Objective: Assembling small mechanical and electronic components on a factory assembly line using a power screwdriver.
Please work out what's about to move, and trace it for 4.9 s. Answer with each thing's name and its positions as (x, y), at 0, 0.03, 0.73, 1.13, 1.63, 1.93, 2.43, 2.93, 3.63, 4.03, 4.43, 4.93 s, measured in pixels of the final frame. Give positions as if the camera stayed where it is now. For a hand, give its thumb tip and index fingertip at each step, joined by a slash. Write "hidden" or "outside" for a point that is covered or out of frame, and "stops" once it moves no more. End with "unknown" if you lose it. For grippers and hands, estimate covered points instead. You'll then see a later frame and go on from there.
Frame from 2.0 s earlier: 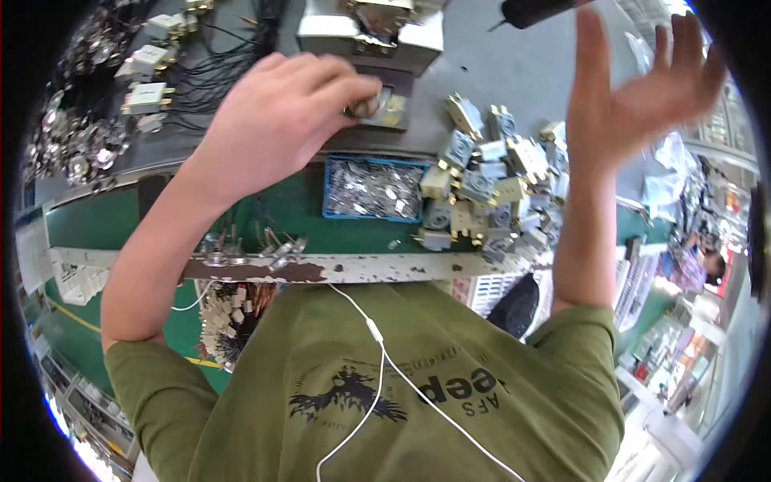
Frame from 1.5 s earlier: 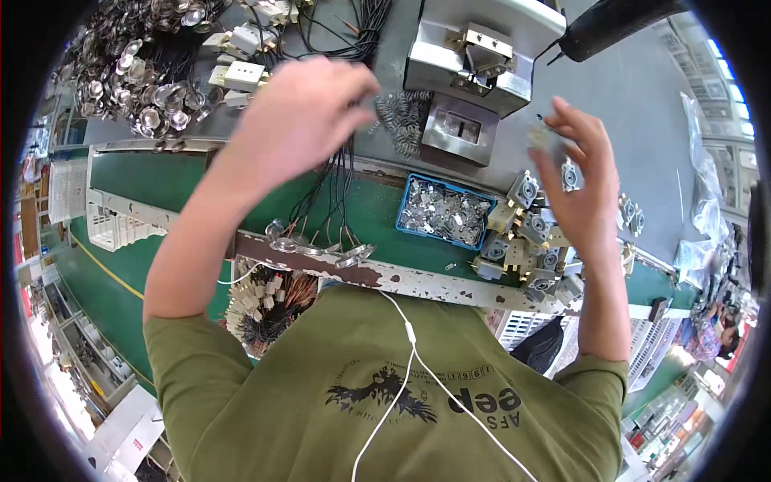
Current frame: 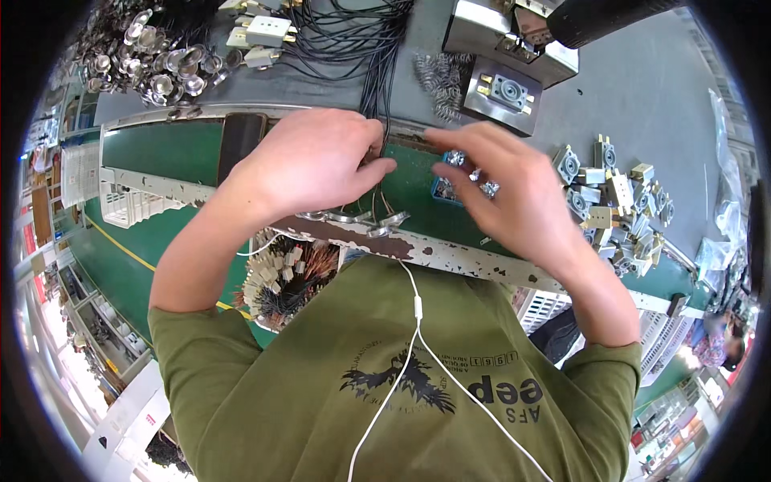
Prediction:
metal sensor disc with black lead: hidden hidden hidden (487, 220) (530, 174) (550, 151) (537, 171) (522, 196) (564, 132) (546, 124) (584, 102) (536, 123)
metal sensor disc with black lead: hidden hidden hidden (459, 220) (479, 198) stops
left hand: (381, 165)/(357, 155) (382, 164)/(356, 154) (340, 139)/(322, 137) (390, 99)/(387, 81) (392, 53)/(395, 30) (420, 67)/(420, 53) (500, 96)/(505, 87) (508, 132)/(518, 118) (484, 108)/(495, 102) (492, 96)/(498, 90) (508, 111)/(508, 101) (474, 115)/(483, 106)
right hand: (460, 159)/(450, 124) (443, 172)/(431, 138) (444, 186)/(419, 171) (488, 174)/(475, 116) (518, 146)/(491, 115) (542, 165)/(535, 118) (490, 214)/(514, 130) (524, 209)/(535, 147) (551, 140)/(536, 103) (558, 119)/(519, 96) (592, 112)/(580, 81) (533, 136)/(525, 99)

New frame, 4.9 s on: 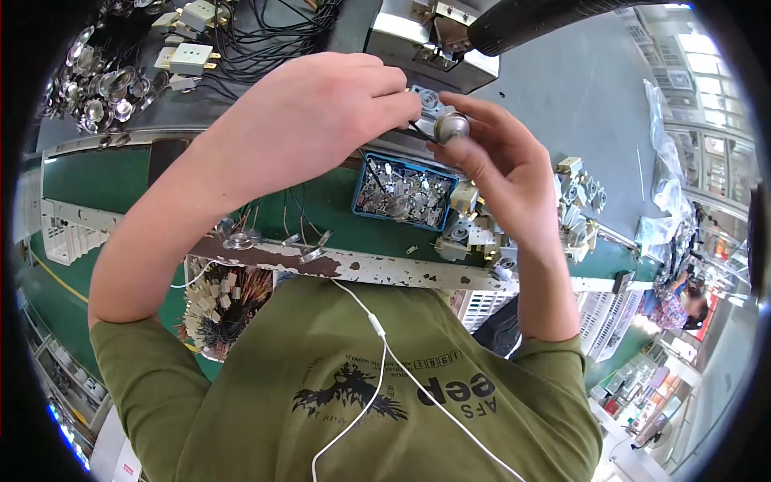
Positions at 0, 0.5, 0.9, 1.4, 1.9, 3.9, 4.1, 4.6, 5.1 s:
black power screwdriver: (536, 17) (536, 17) (536, 17) (536, 17) (613, 56) outside (608, 3) (610, 59) (602, 67)
metal sensor disc with black lead: (452, 128) (428, 144) (411, 179) (421, 103) (421, 101) (426, 106) (426, 106) stops
left hand: (387, 126)/(396, 116) (400, 147)/(385, 126) (376, 177)/(422, 168) (406, 112)/(420, 92) (404, 107)/(418, 85) (406, 118)/(427, 94) (405, 117)/(424, 94) (408, 114)/(421, 89) (409, 112)/(423, 87)
right hand: (449, 141)/(440, 104) (427, 154)/(412, 127) (444, 144)/(456, 83) (627, 80)/(630, 40) (663, 47)/(667, 37) unknown

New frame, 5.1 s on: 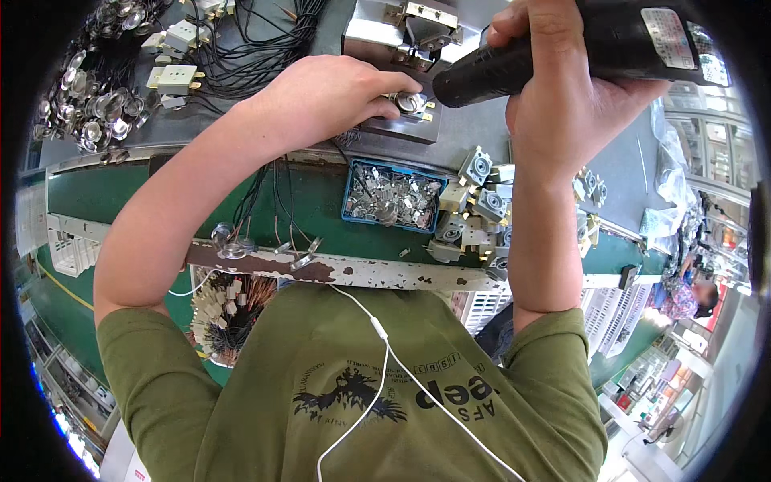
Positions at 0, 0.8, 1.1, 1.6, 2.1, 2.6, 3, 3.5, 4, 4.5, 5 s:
black power screwdriver: (576, 51) (543, 53) (523, 68) (463, 94) (574, 83) (553, 74) (551, 61) (547, 45) (535, 50) (541, 39) (695, 139)
left hand: (393, 116)/(406, 89) (390, 113)/(407, 89) (392, 114)/(413, 90) (388, 113)/(394, 90) (389, 114)/(402, 88) (393, 114)/(404, 85) (398, 117)/(405, 88) (395, 118)/(403, 90) (396, 117)/(407, 93) (395, 116)/(411, 92) (426, 128)/(419, 118)

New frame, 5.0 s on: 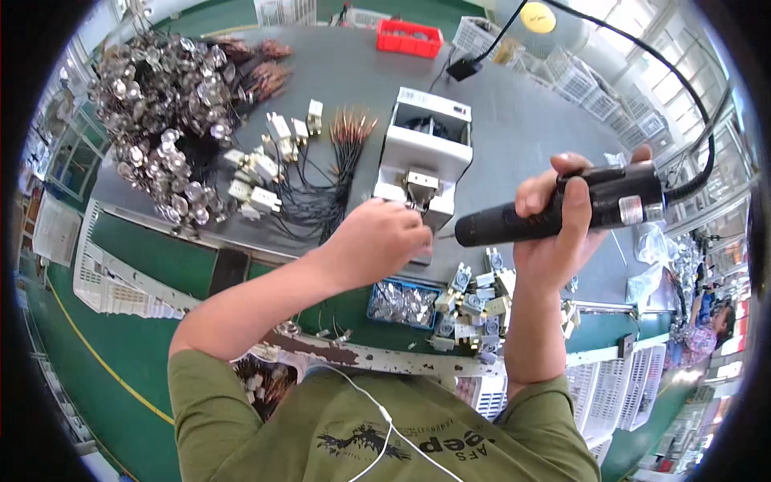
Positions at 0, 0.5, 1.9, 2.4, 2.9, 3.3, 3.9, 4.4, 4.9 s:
black power screwdriver: (566, 207) (562, 225) (493, 175) (493, 175) (491, 156) (526, 170) (489, 157) (486, 150) (484, 147)
metal sensor disc with black lead: (416, 237) (422, 239) (401, 265) (397, 272) (405, 235) (414, 238) stops
left hand: (422, 251)/(417, 244) outside (386, 277)/(403, 261) (383, 283)/(400, 268) (396, 248)/(405, 231) (406, 248)/(416, 230) stops
right hand: (579, 183)/(633, 148) (545, 203)/(608, 170) (461, 225)/(476, 193) (423, 229)/(424, 222) (502, 120)/(525, 97) (574, 134)/(550, 98) (528, 127)/(533, 75) (476, 98)/(511, 74) (460, 112)/(468, 105)

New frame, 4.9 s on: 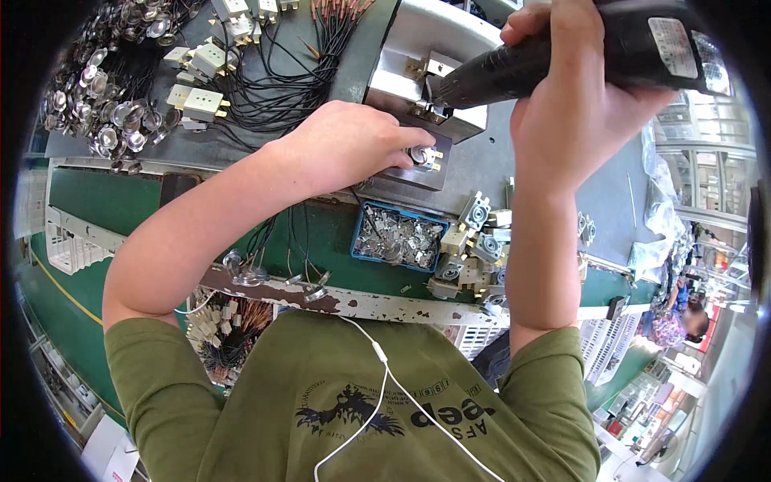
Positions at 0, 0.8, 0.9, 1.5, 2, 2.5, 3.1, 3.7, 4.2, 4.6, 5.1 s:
black power screwdriver: (578, 55) (579, 127) (578, 130) (552, 124) (533, 129) (537, 135) (498, 143) (537, 160) (618, 107) (594, 56) (527, 23)
left hand: (401, 161)/(421, 143) (404, 162)/(417, 138) (405, 162)/(419, 138) (403, 162)/(417, 139) (397, 157)/(411, 132) (399, 156)/(414, 132) (402, 160)/(413, 140) (392, 229)/(387, 228) (388, 233)/(386, 232) (396, 237)/(402, 230) (406, 245)/(415, 240)
right hand: outside (594, 86)/(588, 67) (618, 109)/(610, 84) (541, 62)/(532, 47) (531, 82)/(523, 36) (514, 73)/(520, 37) (512, 80)/(524, 49) (603, 95)/(590, 58) (673, 56)/(650, 43) (584, 0)/outside outside

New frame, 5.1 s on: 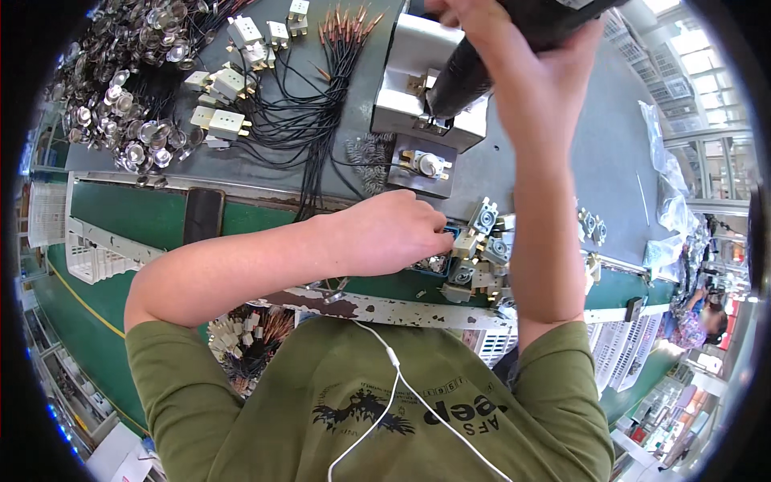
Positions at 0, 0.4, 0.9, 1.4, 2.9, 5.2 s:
black power screwdriver: (512, 34) (495, 71) (471, 125) (465, 119) (457, 99) (530, 98)
left hand: (421, 250)/(430, 245) (403, 173)/(406, 164) (402, 171)/(400, 163) (394, 173)/(402, 167) (408, 173)/(406, 145) (366, 185)/(365, 176)

